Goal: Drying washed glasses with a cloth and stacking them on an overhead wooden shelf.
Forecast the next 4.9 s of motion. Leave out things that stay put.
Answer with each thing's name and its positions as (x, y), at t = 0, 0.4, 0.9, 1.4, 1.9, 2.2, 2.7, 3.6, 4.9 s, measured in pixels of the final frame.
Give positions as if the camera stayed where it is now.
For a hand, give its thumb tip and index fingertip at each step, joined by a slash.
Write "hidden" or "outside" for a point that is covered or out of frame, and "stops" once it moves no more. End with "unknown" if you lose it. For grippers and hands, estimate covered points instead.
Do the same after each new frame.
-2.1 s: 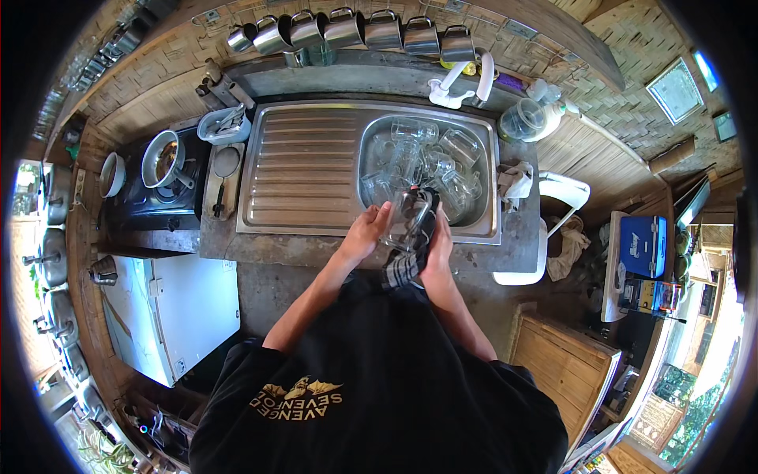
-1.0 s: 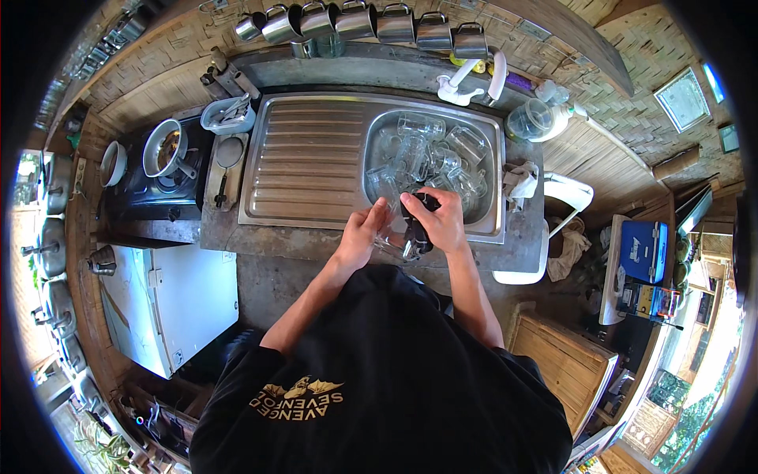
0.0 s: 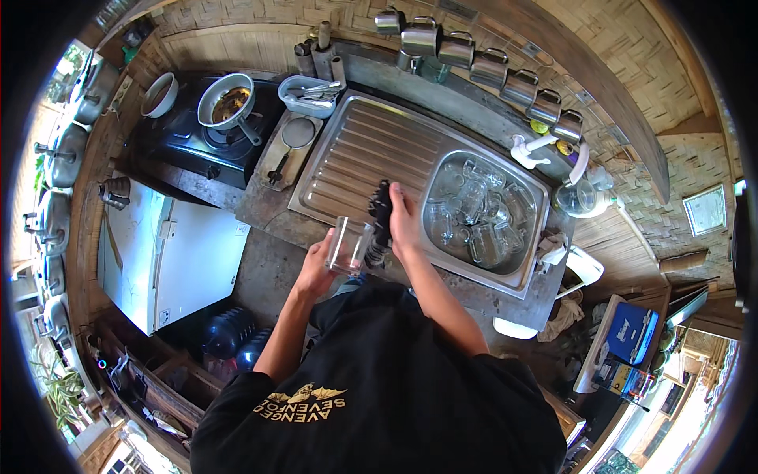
clear glass mug: (348, 245) (334, 228) (406, 212) (502, 224) (683, 202) hidden hidden hidden hidden
dark checkered cloth: (379, 219) (331, 198) stops
left hand: (328, 233)/(343, 244) (307, 221)/(323, 239) (380, 202)/(386, 219) (470, 213)/(473, 221) (661, 202)/(674, 183) unknown
right hand: (399, 183)/(387, 191) (350, 182)/(351, 176) (391, 226)/(405, 214) (484, 239)/(518, 228) (674, 212)/(698, 215) unknown

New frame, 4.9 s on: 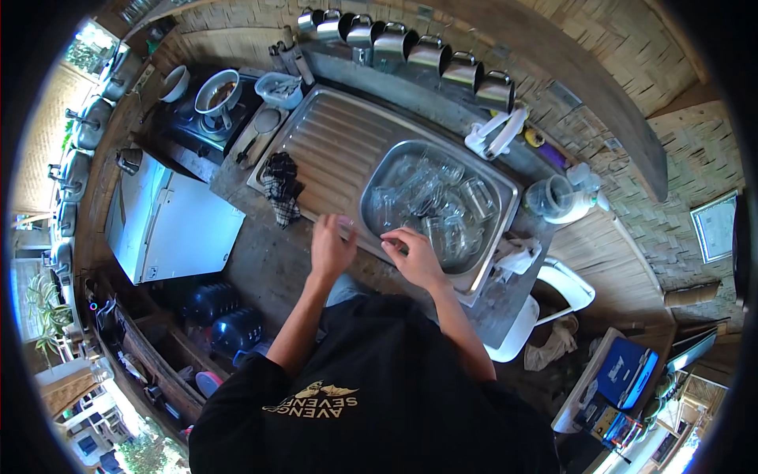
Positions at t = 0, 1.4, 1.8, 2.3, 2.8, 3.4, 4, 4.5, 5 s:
dark checkered cloth: (282, 186) (412, 273) (454, 294) (463, 289) (458, 288) (448, 275) (405, 263) (408, 265) (394, 269)
clear glass mug: hidden hidden hidden (431, 228) (444, 230) (434, 233) (410, 247) (409, 252) (400, 259)
left hand: (351, 232)/(343, 220) (396, 269)/(400, 257) (462, 228)/(432, 214) (465, 231)/(430, 215) (443, 221)/(447, 232) (442, 251)/(439, 209) (416, 225)/(415, 236) (413, 238)/(414, 235) (401, 229)/(396, 237)
right hand: (385, 245)/(384, 238) (417, 259)/(430, 253) (470, 278)/(462, 276) (473, 272)/(472, 266) (467, 271)/(468, 264) (454, 265)/(466, 261) (391, 276)/(409, 258) (396, 266)/(407, 252) (386, 276)/(396, 258)

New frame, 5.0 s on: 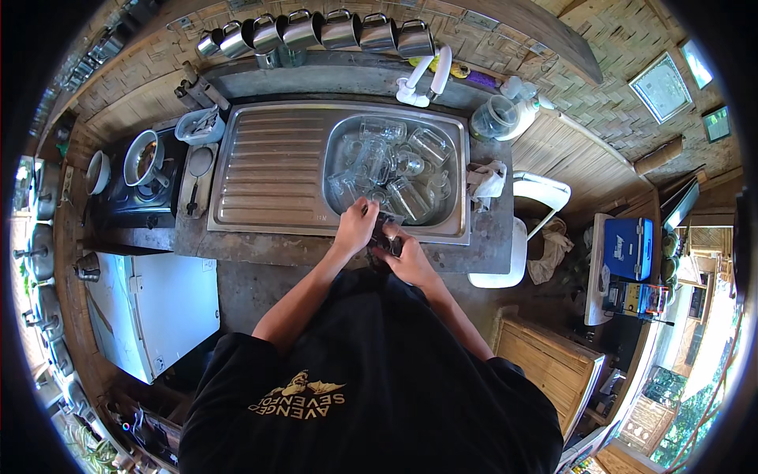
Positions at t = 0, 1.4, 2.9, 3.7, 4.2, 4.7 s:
dark checkered cloth: (384, 239) (381, 233) (376, 236) (372, 236) (370, 229) (380, 234)
clear glass mug: (384, 229) (376, 225) (370, 226) (367, 226) (365, 222) (368, 230)
left hand: (373, 201)/(371, 211) (366, 201)/(367, 224) (353, 200)/(354, 214) (352, 204)/(351, 204) (348, 193)/(360, 213) (364, 218)/(364, 208)
right hand: (378, 250)/(380, 230) (378, 249)/(378, 231) (368, 239)/(369, 226) (366, 234)/(367, 225) (369, 238)/(371, 224) (381, 215)/(376, 218)

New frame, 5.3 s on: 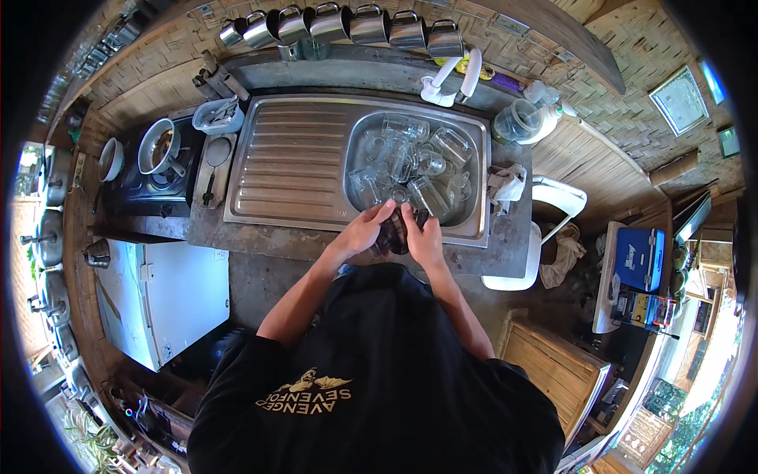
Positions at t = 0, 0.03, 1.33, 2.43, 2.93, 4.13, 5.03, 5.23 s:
dark checkered cloth: (398, 230) (398, 230) (407, 221) (415, 214) (398, 207) (411, 203) (403, 204) (417, 202)
clear glass mug: (388, 229) (388, 229) (397, 211) (400, 209) (390, 204) (394, 192) (388, 197) (399, 194)
left hand: (388, 203)/(398, 216) (390, 202)/(398, 216) (387, 202)/(390, 197) (384, 199)/(396, 192) (375, 187)/(388, 182) (391, 189)/(386, 174) (388, 187)/(375, 172) (391, 192)/(390, 174)
right hand: (399, 208)/(402, 213) (402, 205)/(404, 212) (413, 207)/(424, 181) (411, 210)/(425, 189) (389, 224)/(392, 199) (422, 195)/(432, 172) (401, 210)/(416, 182) (431, 192)/(433, 174)

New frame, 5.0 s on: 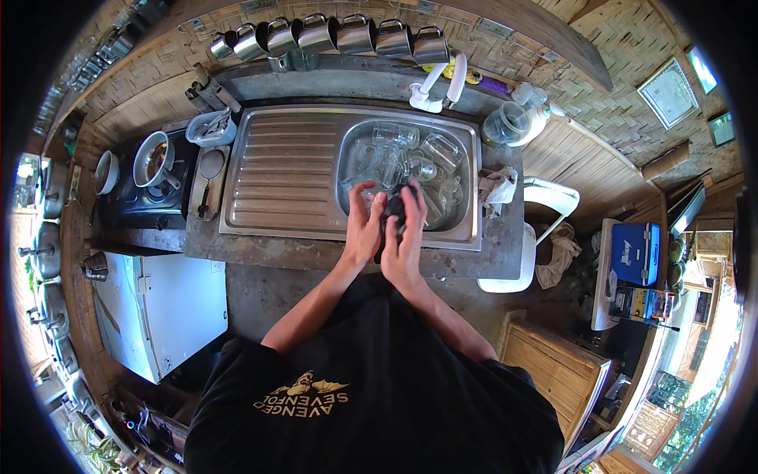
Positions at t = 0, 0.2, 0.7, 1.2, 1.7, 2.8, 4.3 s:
dark checkered cloth: (396, 211) (409, 208) (405, 217) (397, 216) (401, 213) (413, 213) (395, 231)
clear glass mug: (380, 204) (392, 201) (386, 207) (382, 206) (380, 202) (397, 206) (384, 233)
left hand: (380, 195)/(368, 180) (383, 199)/(382, 182) (386, 198)/(381, 186) (368, 193)/(377, 179) (382, 196)/(370, 180) (386, 197)/(392, 191) (373, 200)/(395, 212)
right hand: (393, 217)/(407, 189) (423, 198)/(424, 180) (407, 211)/(424, 185) (388, 223)/(403, 192) (393, 219)/(408, 190) (416, 207)/(430, 189) (381, 212)/(386, 212)

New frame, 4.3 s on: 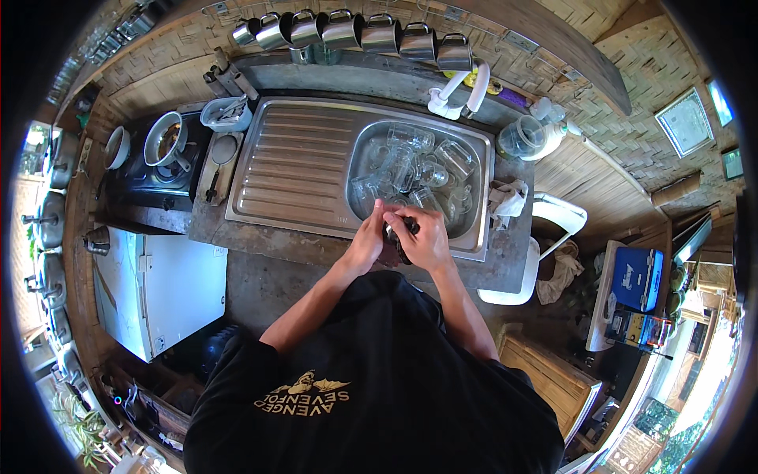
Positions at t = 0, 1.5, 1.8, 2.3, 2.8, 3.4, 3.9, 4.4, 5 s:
dark checkered cloth: (402, 235) (285, 213) (278, 210) (273, 213) (273, 213) (273, 213) hidden hidden hidden
clear glass mug: (390, 235) (304, 261) (297, 246) (324, 215) (352, 178) outside hidden hidden hidden
left hand: (382, 201)/(403, 215) (266, 243)/(301, 240) (283, 232)/(288, 230) (307, 202)/(300, 192) (339, 194)/(336, 168) outside unknown
right hand: (389, 214)/(394, 214) (281, 211)/(285, 193) (288, 213)/(289, 191) (317, 236)/(332, 201) (350, 193)/(367, 156) outside unknown

